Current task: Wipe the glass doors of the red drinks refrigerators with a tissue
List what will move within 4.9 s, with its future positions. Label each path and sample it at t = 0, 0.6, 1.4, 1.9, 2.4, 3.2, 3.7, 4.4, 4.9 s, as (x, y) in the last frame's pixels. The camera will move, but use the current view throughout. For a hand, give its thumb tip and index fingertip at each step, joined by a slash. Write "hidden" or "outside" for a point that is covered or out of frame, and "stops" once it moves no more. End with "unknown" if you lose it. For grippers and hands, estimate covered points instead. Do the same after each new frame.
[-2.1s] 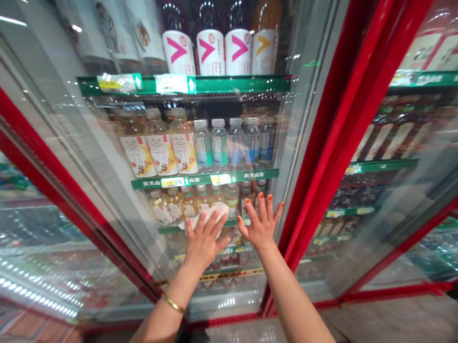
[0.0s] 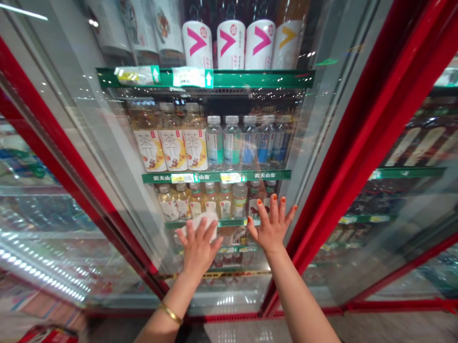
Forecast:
white tissue: (199, 227) (148, 207) (197, 224) (194, 215) (188, 190) (238, 187) (247, 197) (181, 177) (140, 169)
left hand: (217, 232)/(211, 215) (177, 213)/(146, 200) (215, 230)/(214, 216) (214, 218)/(214, 203) (212, 201)/(214, 183) (249, 210)/(263, 187) (252, 216)/(268, 199) (214, 196)/(213, 174) (184, 190)/(160, 166)
right hand: (249, 216)/(256, 201) (249, 216)/(255, 202) (250, 216)/(256, 202) (250, 215)/(256, 201) (250, 215)/(256, 201) (261, 217)/(276, 204) (259, 218)/(270, 205) (260, 217)/(273, 205) (256, 219)/(271, 205)

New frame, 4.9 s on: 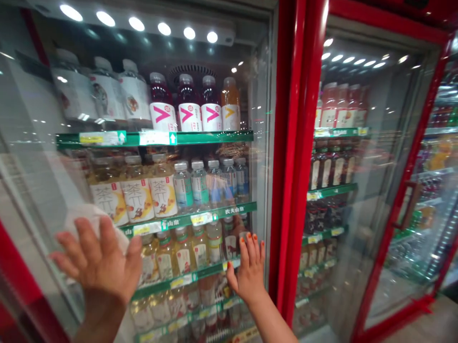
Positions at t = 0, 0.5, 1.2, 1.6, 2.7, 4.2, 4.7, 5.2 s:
white tissue: (94, 231) (112, 264) (132, 299) (157, 271) (123, 285) (213, 238) (128, 267) (137, 278)
right hand: (232, 262)/(241, 243) (199, 252)/(201, 228) (201, 256)/(207, 233) (200, 258)/(206, 234) (202, 256)/(205, 236) (262, 319)/(271, 287) (253, 287)/(254, 266) (194, 256)/(186, 238)

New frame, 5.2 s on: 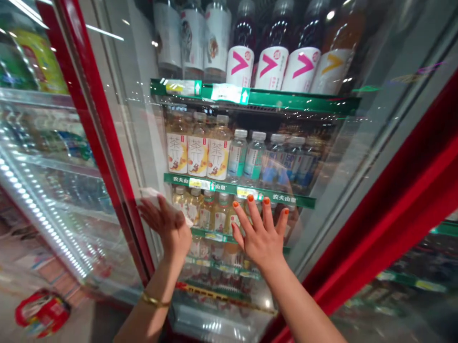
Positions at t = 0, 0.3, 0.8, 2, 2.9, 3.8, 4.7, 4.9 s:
white tissue: (187, 218) (190, 224) (179, 222) (165, 183) (168, 191) (203, 202) (221, 199) (227, 166)
right hand: (233, 222)/(233, 204) (231, 223)/(235, 204) (231, 224)/(235, 205) (232, 223)/(234, 204) (232, 223)/(235, 204) (267, 227)/(279, 211) (270, 237)/(281, 221) (276, 245)/(290, 233)

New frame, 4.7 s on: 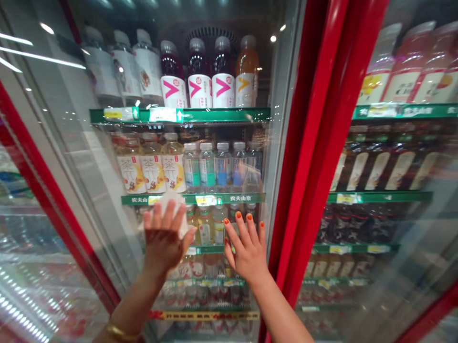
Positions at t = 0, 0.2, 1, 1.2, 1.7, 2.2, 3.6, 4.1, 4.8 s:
white tissue: (170, 212) (166, 180) (158, 255) (140, 220) (153, 228) (156, 240) (164, 249) (185, 219) (188, 220)
left hand: (191, 223)/(182, 204) (192, 200)/(179, 175) (177, 246)/(154, 231) (169, 231)/(140, 218) (180, 242)/(156, 224) (176, 249)/(153, 235) (183, 259)/(170, 244) (206, 226)/(192, 209) (206, 232)/(194, 214)
right hand: (227, 238)/(225, 220) (232, 244)/(232, 229) (225, 238)/(229, 223) stops

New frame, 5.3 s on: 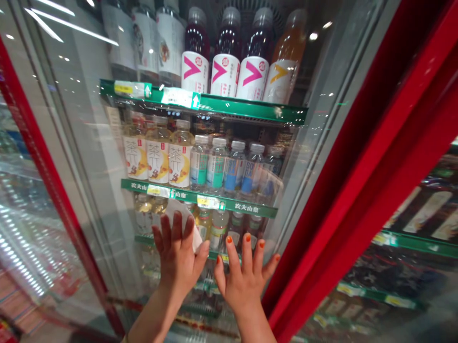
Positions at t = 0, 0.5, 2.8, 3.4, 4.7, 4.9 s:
white tissue: (182, 222) (152, 226) (242, 228) (238, 259) (185, 230) (198, 164)
left hand: (202, 238)/(190, 218) (164, 229)/(150, 205) (232, 260)/(238, 236) (148, 212)/(121, 189) (121, 224)/(99, 203) (120, 225)/(96, 205)
right hand: (222, 255)/(227, 240) (222, 254)/(228, 240) (214, 288)/(244, 247) (213, 250)/(243, 235) (165, 245)/(157, 219) (168, 198)/(165, 165)

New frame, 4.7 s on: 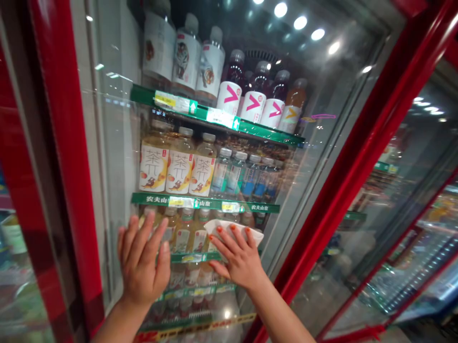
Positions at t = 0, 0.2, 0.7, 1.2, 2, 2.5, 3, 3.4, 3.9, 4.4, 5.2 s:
white tissue: (234, 232) (262, 177) (244, 167) (225, 186) (269, 236) (288, 231) (284, 213) (240, 214) (204, 206) (242, 206) (254, 252)
left hand: (167, 240)/(167, 220) (157, 243)/(148, 224) (161, 242)/(150, 225) (159, 248)/(148, 229) (160, 247)/(147, 229) (161, 245)/(148, 227) unknown
right hand: (210, 251)/(210, 227) (219, 207)/(234, 179) (206, 197)/(214, 167) (196, 220)/(192, 197) (243, 249)/(257, 230) (258, 244)/(273, 228) (255, 227)/(276, 211) (212, 234)/(217, 211) (173, 238)/(155, 218) (213, 228)/(212, 207) (231, 257)/(240, 237)

